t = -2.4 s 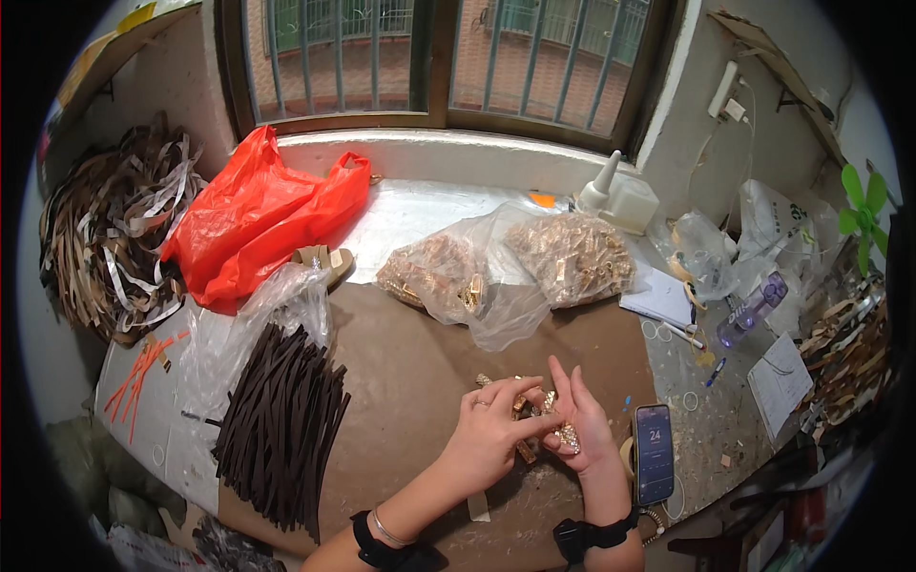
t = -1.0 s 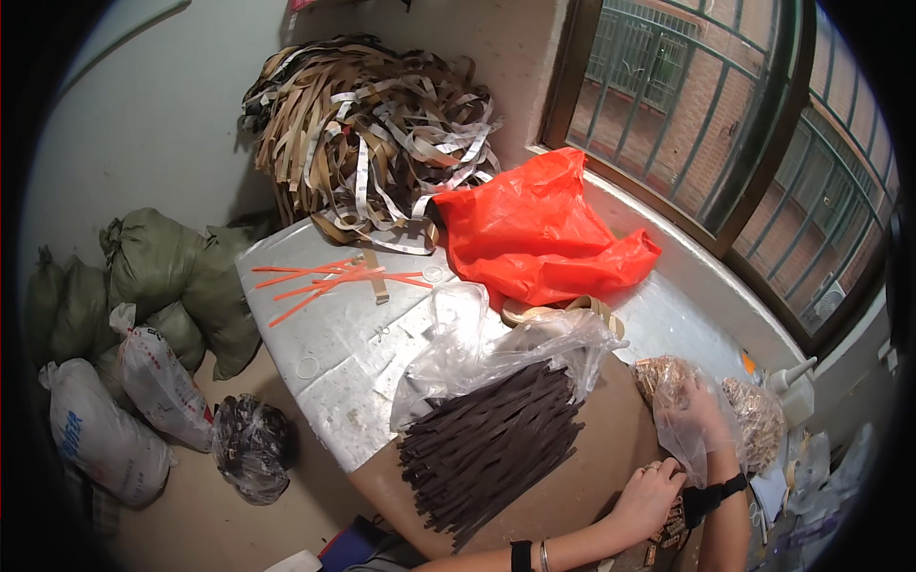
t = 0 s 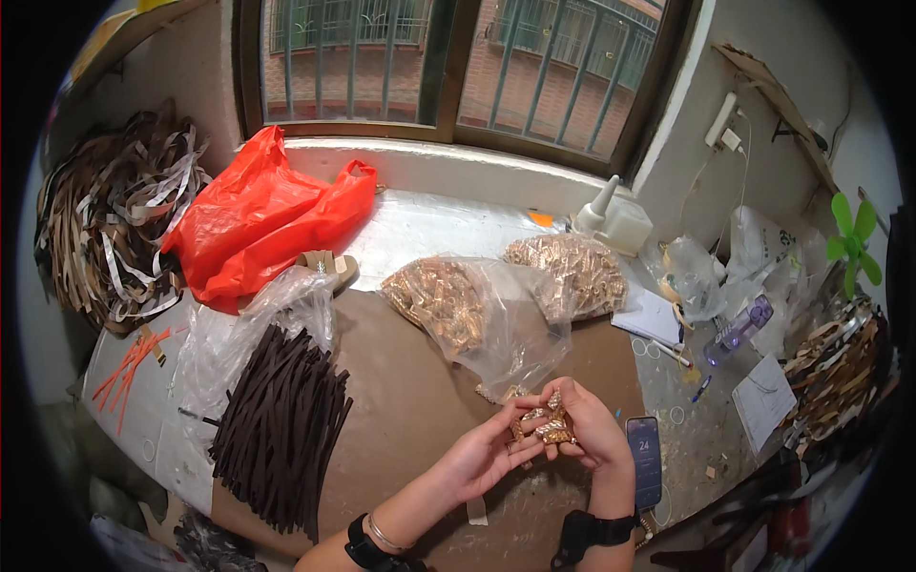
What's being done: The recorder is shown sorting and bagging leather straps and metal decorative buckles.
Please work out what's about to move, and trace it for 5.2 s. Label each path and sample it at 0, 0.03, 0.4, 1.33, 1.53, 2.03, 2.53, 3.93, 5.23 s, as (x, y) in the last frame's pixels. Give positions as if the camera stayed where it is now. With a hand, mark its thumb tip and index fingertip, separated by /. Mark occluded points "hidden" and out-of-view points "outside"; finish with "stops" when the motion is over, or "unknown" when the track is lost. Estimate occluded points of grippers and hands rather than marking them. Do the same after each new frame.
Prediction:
clear plastic bag of gold buckles: (461, 312) (461, 312) (461, 312) (451, 299) (440, 281) (446, 283) (452, 285) (448, 290) (454, 294)
handful of gold buckles: hidden hidden hidden hidden hidden (516, 298) (543, 419) hidden hidden
left hand: (508, 403)/(537, 406) (512, 407)/(536, 409) (520, 418)/(530, 408) (515, 402)/(510, 371) (512, 399)/(505, 372) (499, 388)/(506, 373) (492, 393)/(529, 391) (529, 405)/(531, 388) (475, 380)/(501, 378)
right hand: (569, 377)/(544, 401) (568, 378)/(544, 401) (564, 380)/(541, 403) (460, 309)/(448, 273) (450, 273)/(441, 253) (494, 277)/(491, 279) (552, 395)/(533, 387) (446, 295)/(439, 260) (574, 359)/(555, 355)

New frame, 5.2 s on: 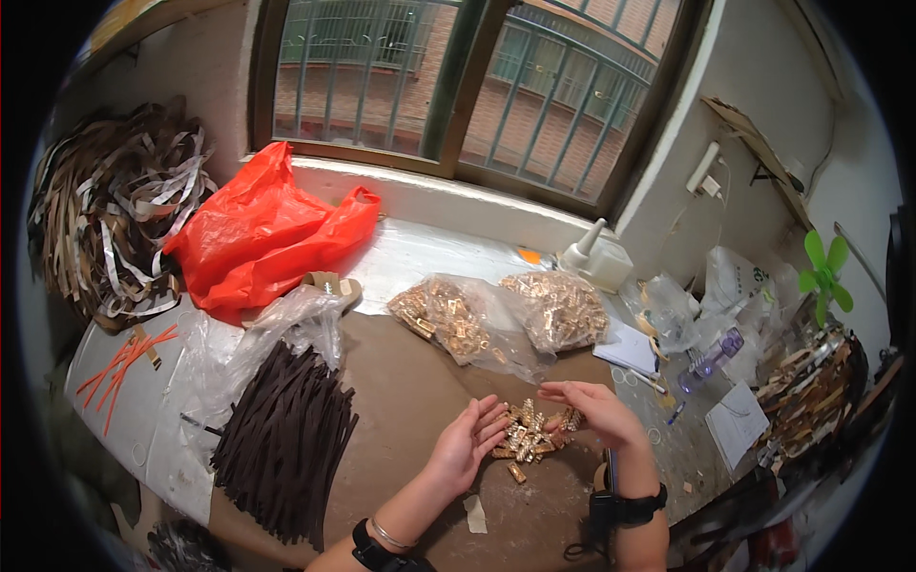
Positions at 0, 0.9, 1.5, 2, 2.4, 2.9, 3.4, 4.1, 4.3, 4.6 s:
handful of gold buckles: hidden hidden (525, 337) (528, 430) (527, 435) hidden hidden hidden hidden hidden
handful of gold buckles: hidden hidden hidden hidden hidden hidden hidden (562, 403) (549, 435) (549, 438)
left hand: (473, 401)/(495, 400) (487, 407)/(499, 402) (482, 406)/(494, 400) (493, 415)/(525, 410) (498, 418)/(519, 409) (498, 399)/(514, 400) (501, 411)/(514, 409) (498, 417)/(530, 419) (505, 423)/(543, 427) (508, 430)/(540, 431)
right hand: (563, 383)/(545, 379) (443, 339)/(437, 302) (506, 318)/(506, 315) (539, 414)/(537, 409) (552, 414)/(550, 407) (534, 362)/(528, 350) (464, 338)/(455, 322) (552, 386)/(545, 384) (542, 418)/(531, 416) (555, 416)/(545, 412)

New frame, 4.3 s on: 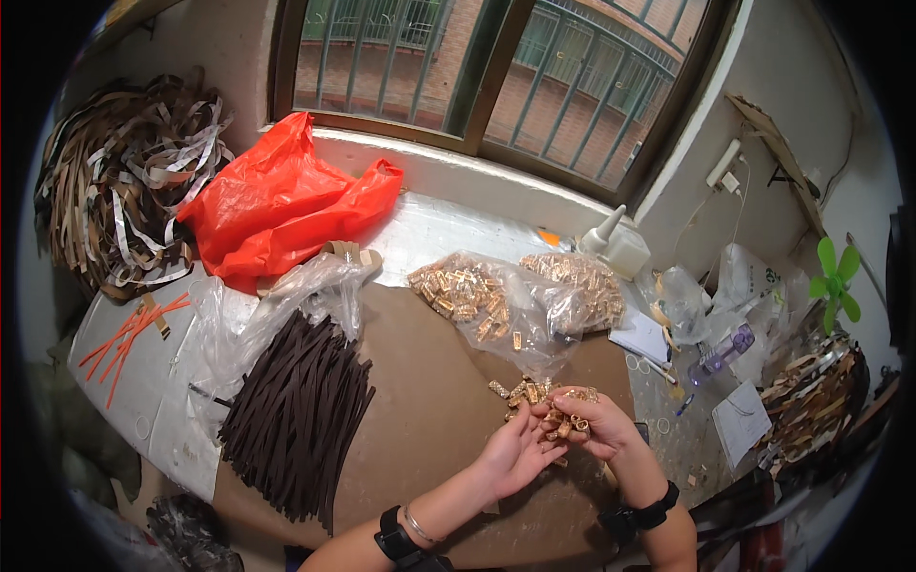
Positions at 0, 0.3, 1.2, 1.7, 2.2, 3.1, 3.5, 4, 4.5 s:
handful of gold buckles: (567, 416) (565, 420) (571, 420) (585, 416) (591, 425) (590, 427) hidden hidden hidden
left hand: (523, 403)/(560, 409) (525, 410)/(556, 413) (568, 427)/(563, 409) (550, 418)/(551, 393) (550, 445)/(585, 419) (541, 451)/(579, 428) (541, 449)/(571, 426) (548, 459)/(553, 445) (533, 457)/(537, 447)
right hand: (562, 399)/(550, 396) (573, 397)/(563, 394) (575, 391)/(566, 401) (600, 389)/(583, 397) (599, 401)/(570, 402) (598, 401)/(569, 410) (577, 384)/(581, 379) (490, 344)/(482, 334) (571, 357)/(566, 350)

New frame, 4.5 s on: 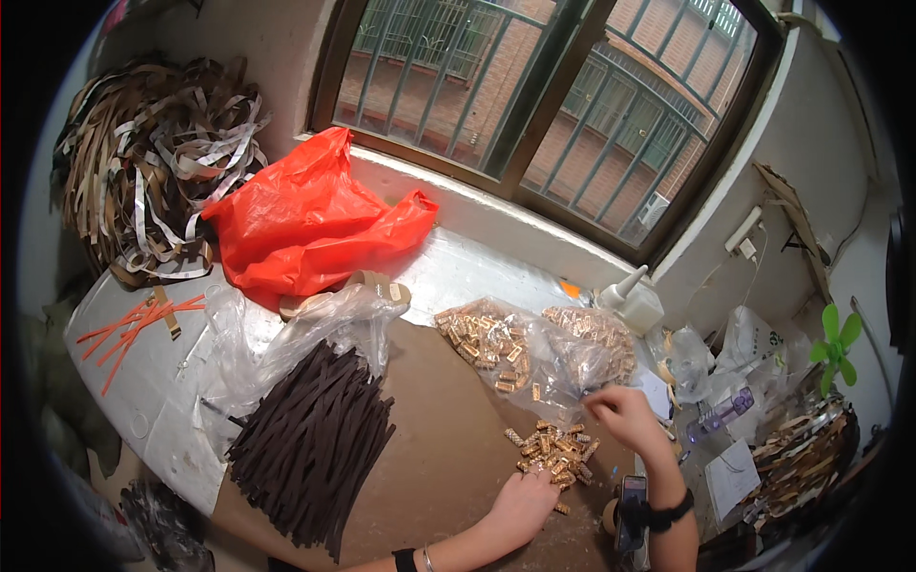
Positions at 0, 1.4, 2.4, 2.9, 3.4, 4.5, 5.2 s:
handful of gold buckles: hidden hidden hidden (607, 425) (596, 456) hidden hidden
handful of gold buckles: hidden hidden hidden hidden hidden (567, 370) (596, 458)
left hand: (539, 503)/(545, 494) (529, 441)/(553, 440) (541, 428)/(535, 401) (552, 458)/(565, 449) unknown
right hand: (587, 412)/(582, 405) (587, 424)/(572, 434) (513, 351)/(510, 335) (604, 401)/(591, 408) (602, 431)/(578, 437) (551, 349)/(543, 349) (612, 432)/(587, 434)

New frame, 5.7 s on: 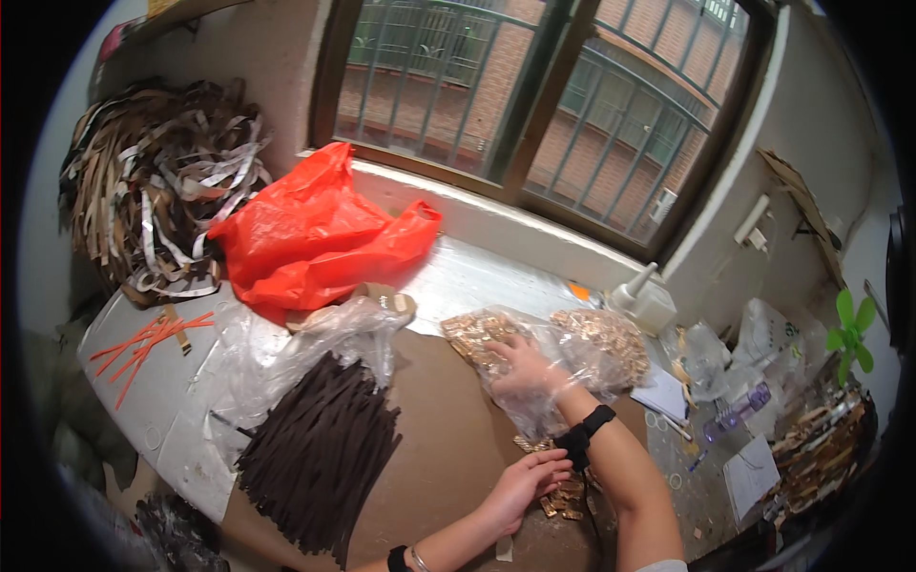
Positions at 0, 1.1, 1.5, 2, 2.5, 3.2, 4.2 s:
right hand: (499, 378)/(492, 344) (621, 433)/(611, 425) (620, 426)/(601, 424) (615, 415)/(596, 430) (622, 406)/(601, 417) (528, 384)/(536, 375) (503, 390)/(506, 369)

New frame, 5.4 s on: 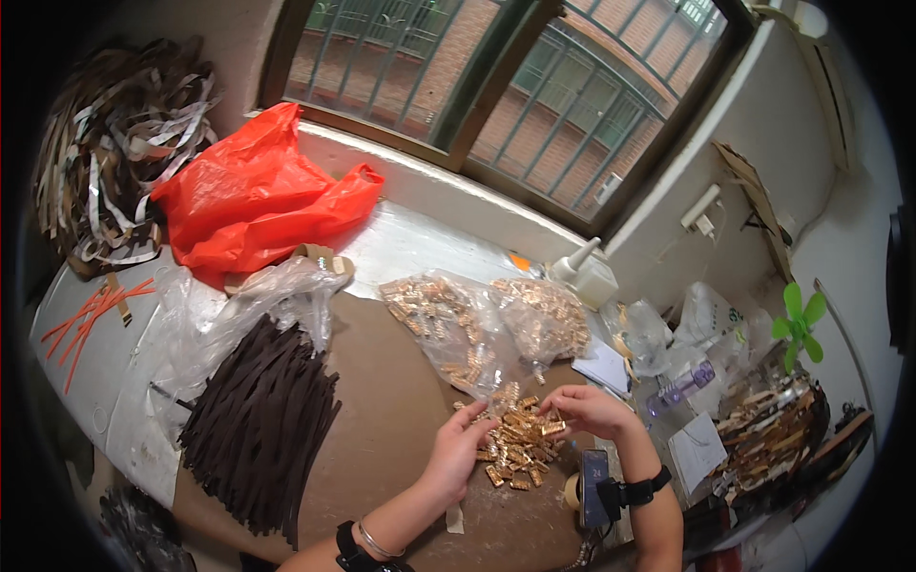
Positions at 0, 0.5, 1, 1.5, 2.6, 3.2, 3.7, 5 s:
left hand: (494, 424)/(486, 405) (509, 429)/(506, 411) (513, 425)/(510, 402) (513, 431)/(514, 406) (507, 427)/(508, 403) (510, 429)/(511, 406) stops
right hand: (556, 403)/(547, 410) (477, 369)/(479, 356) (553, 383)/(551, 374) (461, 373)/(451, 347) (546, 384)/(531, 377) (527, 380)/(533, 379) (491, 358)/(487, 353) (473, 363)/(481, 353)

